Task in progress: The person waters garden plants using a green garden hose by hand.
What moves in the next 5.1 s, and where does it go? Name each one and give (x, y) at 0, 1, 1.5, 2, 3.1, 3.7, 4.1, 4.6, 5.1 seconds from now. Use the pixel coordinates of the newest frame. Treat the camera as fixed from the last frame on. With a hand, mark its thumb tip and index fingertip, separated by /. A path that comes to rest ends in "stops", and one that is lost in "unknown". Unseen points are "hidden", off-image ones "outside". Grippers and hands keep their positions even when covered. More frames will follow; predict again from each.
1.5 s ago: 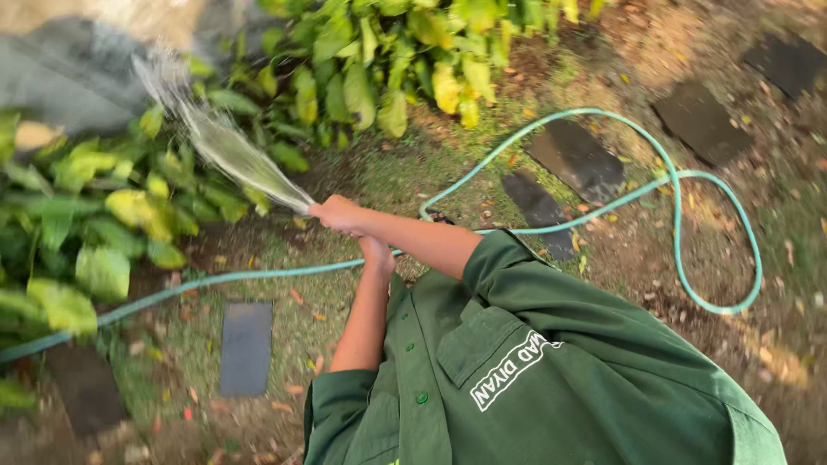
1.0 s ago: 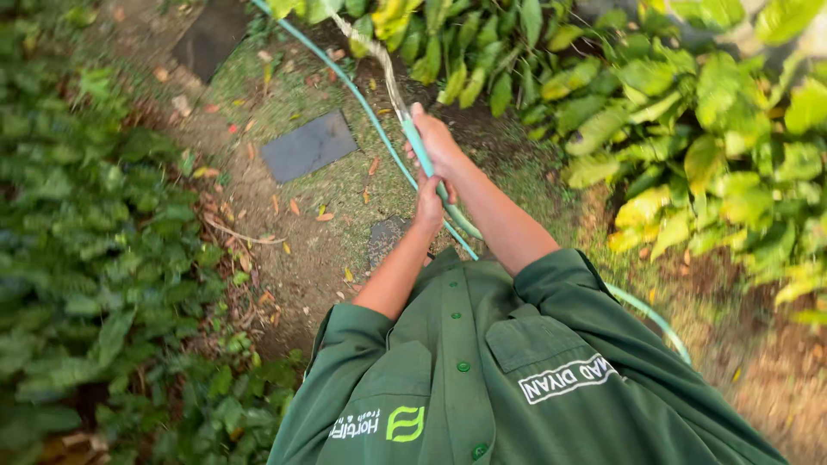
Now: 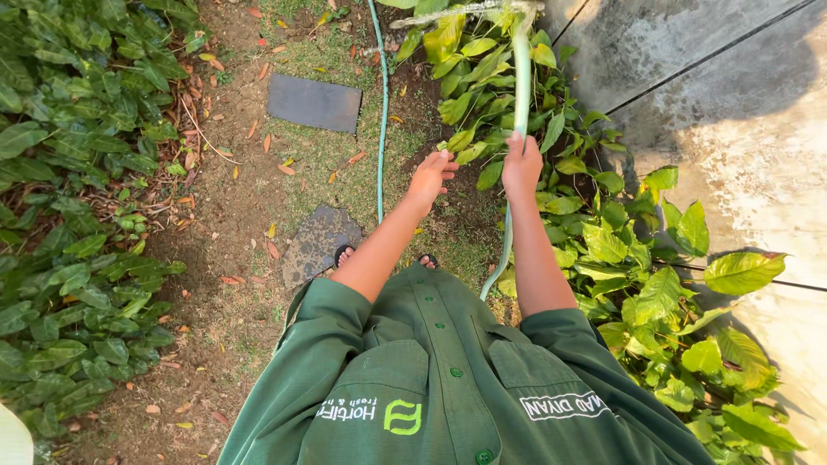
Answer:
green garden hose: (521, 114) (419, 206) (384, 219) (340, 233) (378, 448) outside outside outside outside
left hand: (444, 155)/(453, 158) (403, 182)/(421, 187) (355, 195)/(366, 190) (262, 205)/(282, 200) (411, 364)/(414, 371) outside outside outside outside
right hand: (517, 135)/(509, 145) (348, 126)/(367, 155) (295, 171)/(316, 185) (271, 182)/(292, 200) outside outside outside outside outside

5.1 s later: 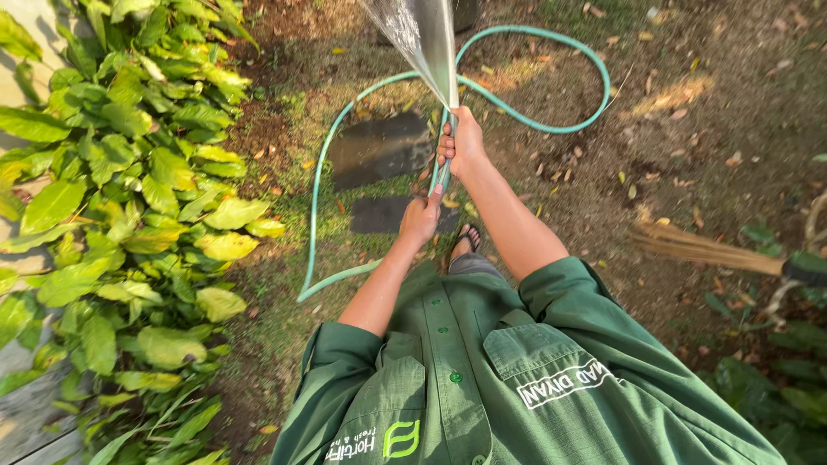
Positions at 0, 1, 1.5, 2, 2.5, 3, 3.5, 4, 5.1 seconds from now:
green garden hose: (441, 177) (590, 69) outside outside outside outside outside outside outside
left hand: (437, 187)/(433, 221) (582, 74)/(556, 113) outside/(600, 23) outside outside outside outside outside outside
right hand: (454, 107)/(451, 129) (639, 8)/(623, 25) outside outside outside outside outside outside outside

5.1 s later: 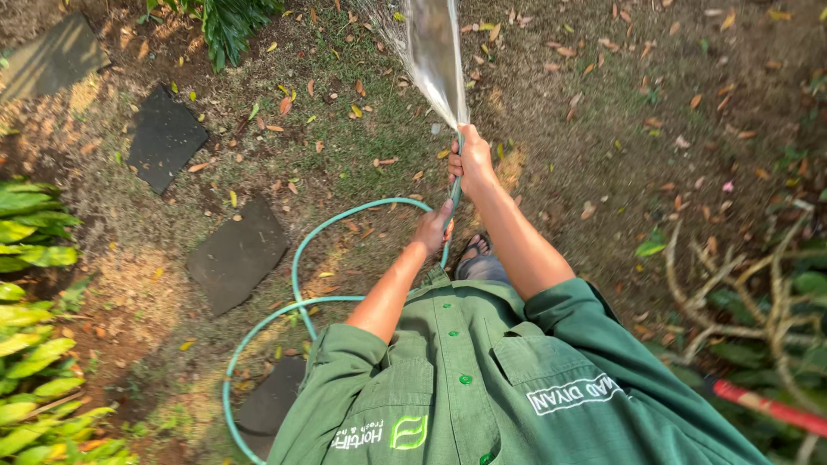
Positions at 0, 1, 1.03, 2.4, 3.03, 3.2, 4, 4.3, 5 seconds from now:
green garden hose: (455, 192) outside outside outside outside outside outside outside outside
left hand: (448, 200)/(448, 232) (582, 17)/(570, 58) (584, 7)/(572, 48) outside outside outside outside outside outside
right hand: (464, 124)/(459, 147) outside outside outside outside outside outside outside outside

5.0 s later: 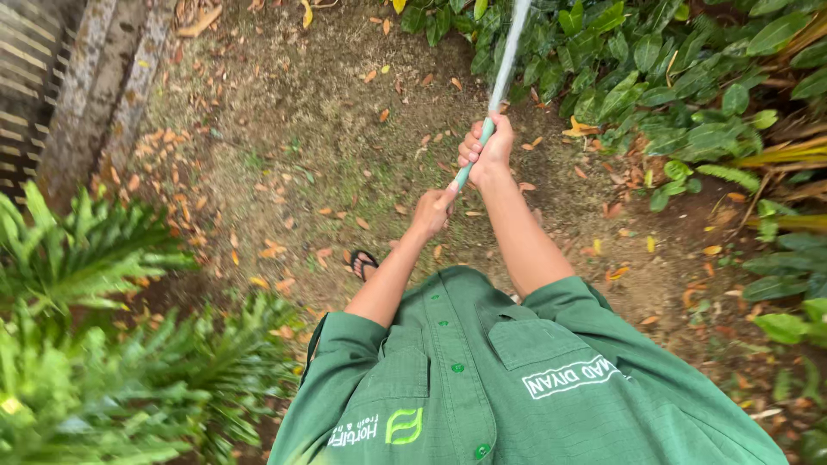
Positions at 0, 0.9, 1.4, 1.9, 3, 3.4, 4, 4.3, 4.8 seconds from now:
green garden hose: (463, 176) (364, 89) outside outside outside outside outside outside outside
left hand: (454, 187)/(447, 214) (356, 100)/(354, 134) (329, 11)/(334, 48) outside/(303, 8) outside/(257, 26) outside/(269, 21) outside/(256, 5) outside/(247, 6) outside/(243, 10)
right hand: (496, 116)/(482, 138) (393, 32)/(378, 47) outside outside outside outside outside outside outside

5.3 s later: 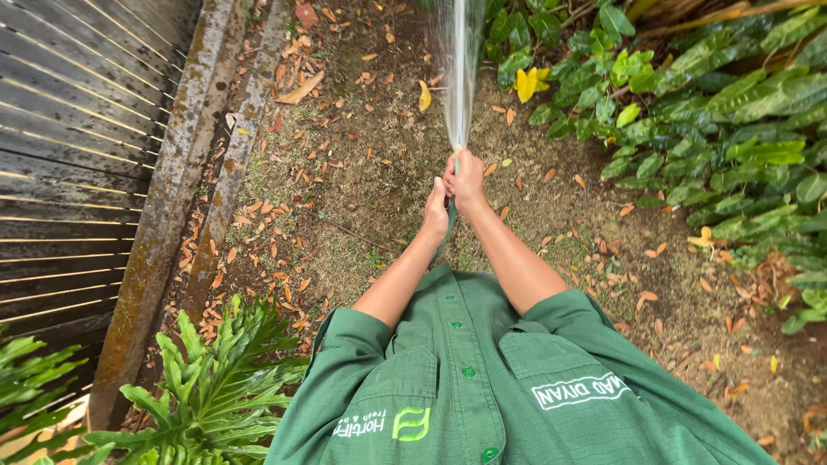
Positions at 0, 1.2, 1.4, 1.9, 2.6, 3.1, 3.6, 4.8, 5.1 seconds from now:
green garden hose: (451, 209) (493, 277) (492, 287) (494, 296) (462, 328) (483, 363) (510, 367) (553, 398) (576, 417)
left hand: (435, 179)/(451, 191) (476, 249)/(496, 257) (478, 261)/(498, 255) (478, 265)/(499, 252) (430, 272)/(464, 271) (469, 285)/(498, 294) (508, 338)/(504, 364) (547, 395)/(552, 382) (568, 419)/(575, 399)
right hand: (463, 148)/(453, 168) (498, 225)/(491, 243) (501, 240)/(493, 258) (502, 251)/(495, 266) (487, 262)/(475, 281) (543, 326)/(519, 331) (575, 349)/(549, 352) (619, 410)/(592, 403) (649, 440)/(620, 429)

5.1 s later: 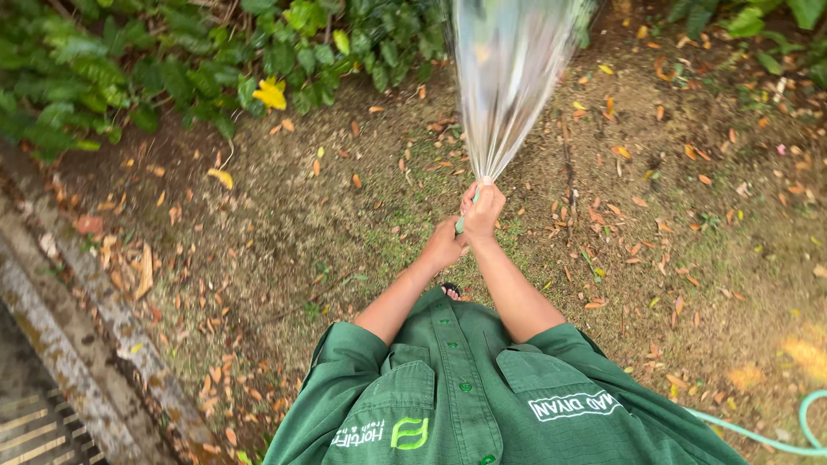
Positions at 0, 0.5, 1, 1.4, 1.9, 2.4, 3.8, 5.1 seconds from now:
green garden hose: (460, 225) (492, 226) (491, 230) (504, 239) (532, 243) (556, 223) (514, 222) (404, 321)
left hand: (468, 234)/(462, 219) (498, 241)/(491, 235) (497, 241)/(489, 245) (513, 248)/(510, 249) (532, 255)/(529, 254) (561, 237)/(543, 240) (527, 232)/(514, 240) (446, 239)/(442, 239)
right hand: (488, 181)/(473, 196) (530, 166)/(514, 180) (530, 184)/(512, 196) (548, 206)/(528, 215) (582, 214)/(561, 222) (612, 173)/(592, 184) (558, 183)/(534, 196) (419, 195)/(413, 214)

